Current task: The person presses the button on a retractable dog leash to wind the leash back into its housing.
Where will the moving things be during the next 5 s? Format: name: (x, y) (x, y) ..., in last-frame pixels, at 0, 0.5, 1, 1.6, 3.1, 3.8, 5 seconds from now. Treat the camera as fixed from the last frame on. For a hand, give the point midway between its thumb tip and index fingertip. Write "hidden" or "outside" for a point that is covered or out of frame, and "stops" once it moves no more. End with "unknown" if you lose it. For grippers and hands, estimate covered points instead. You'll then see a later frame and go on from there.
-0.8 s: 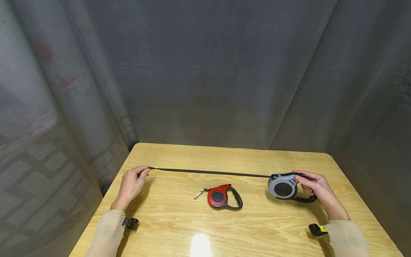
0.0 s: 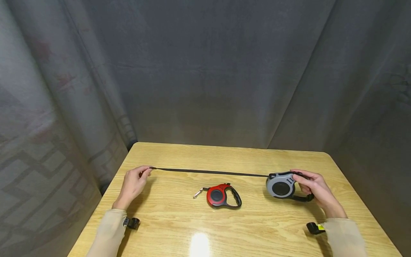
gray retractable dog leash: (284, 187) (284, 187) (282, 187) (280, 188) (275, 188) (272, 189) (271, 188)
left hand: (151, 171) (153, 170) (155, 171) (156, 174) (158, 176) (158, 176) (162, 177)
right hand: (297, 176) (296, 176) (295, 176) (292, 177) (287, 178) (284, 178) (283, 177)

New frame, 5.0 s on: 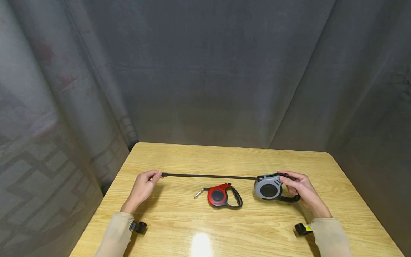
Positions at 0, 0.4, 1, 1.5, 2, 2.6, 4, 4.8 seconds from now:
gray retractable dog leash: (272, 188) (271, 189) (269, 189) (267, 190) (267, 190) (266, 190) (264, 191) (258, 194)
left hand: (163, 177) (165, 177) (168, 178) (170, 178) (172, 178) (175, 178) (181, 181) (184, 183)
right hand: (283, 177) (283, 177) (280, 179) (277, 179) (278, 179) (277, 179) (274, 179) (268, 182)

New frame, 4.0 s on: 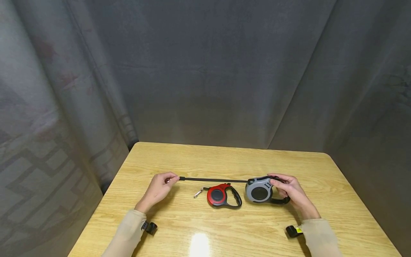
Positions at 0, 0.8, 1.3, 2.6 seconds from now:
gray retractable dog leash: (263, 191) (257, 194) (257, 195) (253, 196)
left hand: (181, 180) (184, 183) (186, 185) (189, 187)
right hand: (273, 179) (267, 182) (267, 183) (262, 184)

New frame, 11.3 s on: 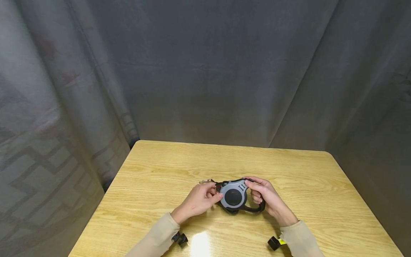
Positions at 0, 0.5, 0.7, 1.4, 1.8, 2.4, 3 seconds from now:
gray retractable dog leash: (236, 195) (236, 184) (235, 176) (237, 170) (236, 171) stops
left hand: (223, 197) (224, 188) (224, 178) (226, 173) stops
right hand: (247, 182) (253, 173) (256, 171) (256, 169) (254, 171) stops

